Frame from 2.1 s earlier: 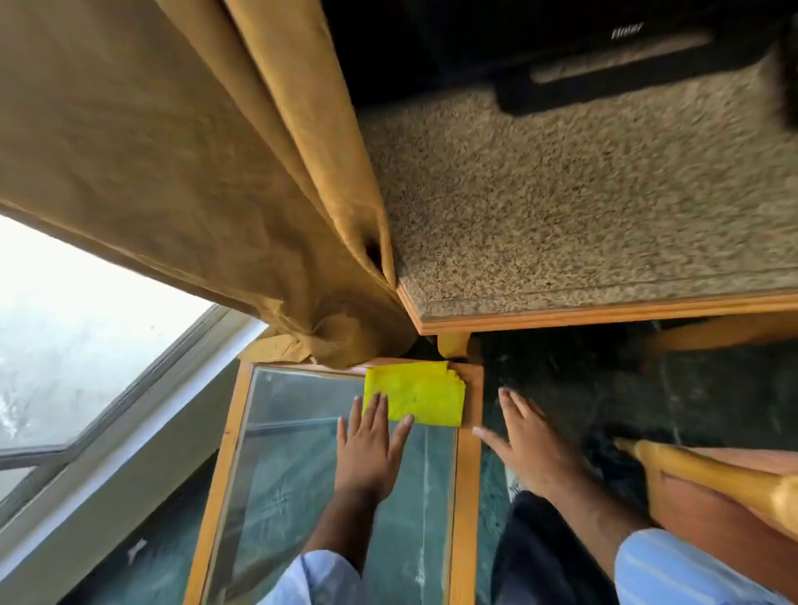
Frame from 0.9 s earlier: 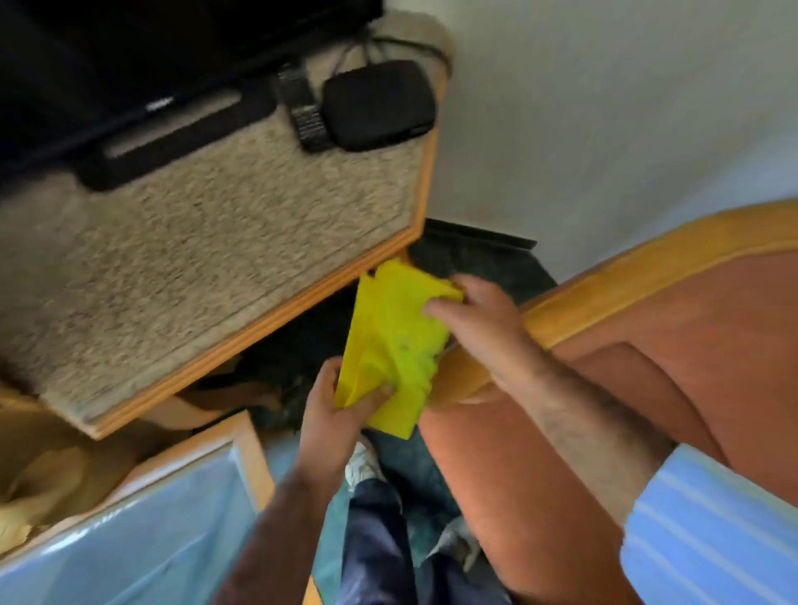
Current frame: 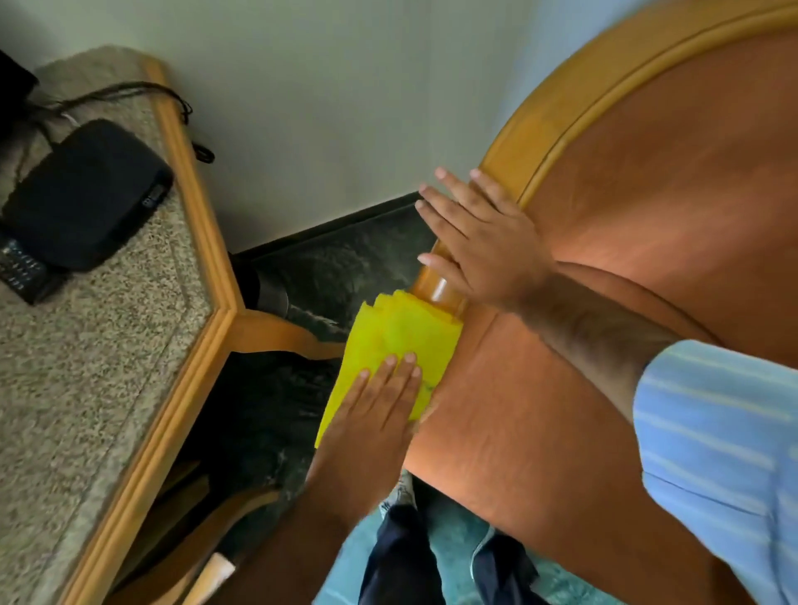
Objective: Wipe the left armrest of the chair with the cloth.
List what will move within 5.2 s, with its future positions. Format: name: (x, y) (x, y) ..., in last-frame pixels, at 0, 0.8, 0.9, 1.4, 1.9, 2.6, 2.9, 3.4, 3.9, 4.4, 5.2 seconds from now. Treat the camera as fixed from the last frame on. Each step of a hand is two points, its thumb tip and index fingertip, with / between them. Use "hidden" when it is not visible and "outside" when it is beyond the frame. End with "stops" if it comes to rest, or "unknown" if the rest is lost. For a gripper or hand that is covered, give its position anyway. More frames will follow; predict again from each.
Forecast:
yellow cloth: (387, 368) (356, 432) (390, 376) (358, 422) (352, 431) (376, 384) (378, 378) (401, 331) (387, 365) (417, 336) (649, 353)
left hand: (408, 430)/(404, 380) (397, 468)/(387, 419) (425, 422)/(416, 378) (391, 440)/(379, 396) (379, 462)/(369, 418) (404, 399)/(391, 363) (404, 411)/(395, 370) (422, 371)/(415, 333) (408, 403)/(407, 363) (413, 362)/(379, 306) (654, 410)/(624, 336)
right hand: (423, 248)/(430, 195) (433, 243)/(429, 195) (433, 242)/(428, 195) (436, 241)/(428, 194) (436, 243)/(427, 195) (435, 244)/(426, 197) (436, 242)/(425, 197) (436, 242)/(427, 197) (438, 242)/(428, 197) (457, 230)/(451, 206) (701, 331)/(702, 306)

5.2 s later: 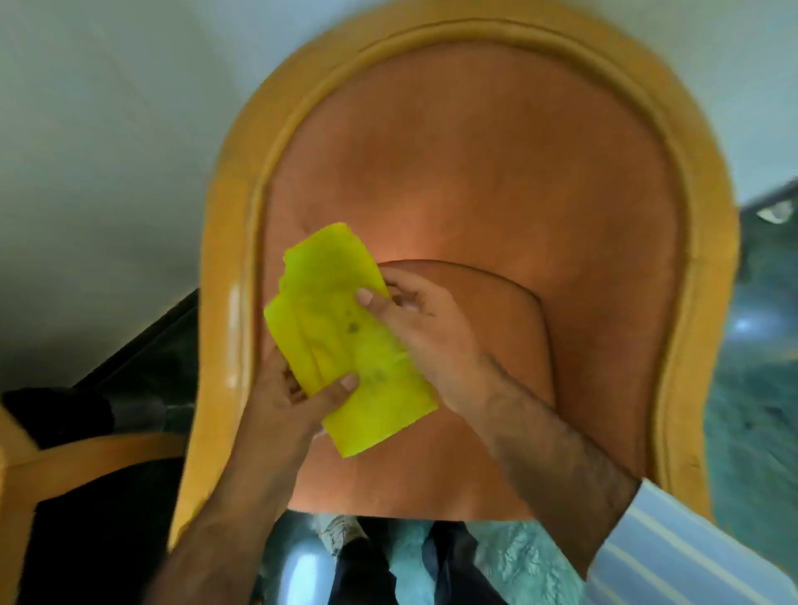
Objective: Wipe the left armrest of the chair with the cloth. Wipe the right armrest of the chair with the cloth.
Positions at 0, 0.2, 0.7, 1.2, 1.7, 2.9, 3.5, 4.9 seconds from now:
yellow cloth: (348, 338) (521, 357) (712, 501) (689, 472) (700, 526) (678, 510) (694, 542) (700, 521)
left hand: (367, 380)/(343, 330) (516, 370)/(506, 340) (686, 458)/(674, 442) (718, 377)/(735, 318) (720, 377)/(745, 317) (720, 376)/(749, 317) (731, 379)/(751, 318) (730, 379)/(745, 316)
right hand: (377, 306)/(370, 288) (565, 371)/(555, 323) (736, 501)/(756, 487) (653, 479)/(690, 454) (679, 545)/(695, 512) (651, 519)/(671, 488) (666, 568)/(689, 530) (673, 536)/(694, 505)

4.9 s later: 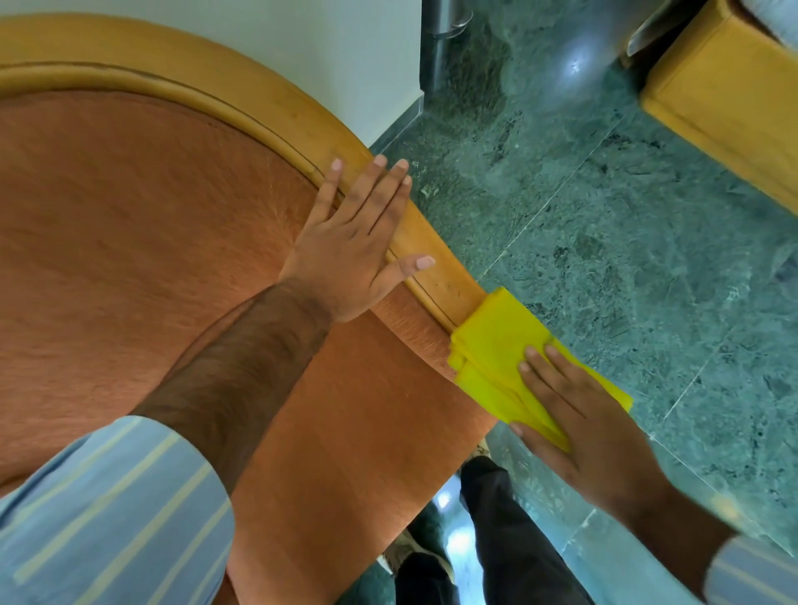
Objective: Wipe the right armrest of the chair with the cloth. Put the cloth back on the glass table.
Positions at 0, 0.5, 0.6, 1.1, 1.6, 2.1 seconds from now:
yellow cloth: (532, 372) (479, 319) (482, 323) (476, 305) (14, 577) outside
left hand: (426, 255)/(402, 176) (433, 251)/(398, 183) (433, 256)/(393, 207) (407, 305)/(390, 296) outside outside
right hand: (513, 417)/(521, 361) (486, 353)/(479, 302) (525, 324)/(530, 281) (518, 297)/(539, 301) (60, 523)/(60, 458) outside

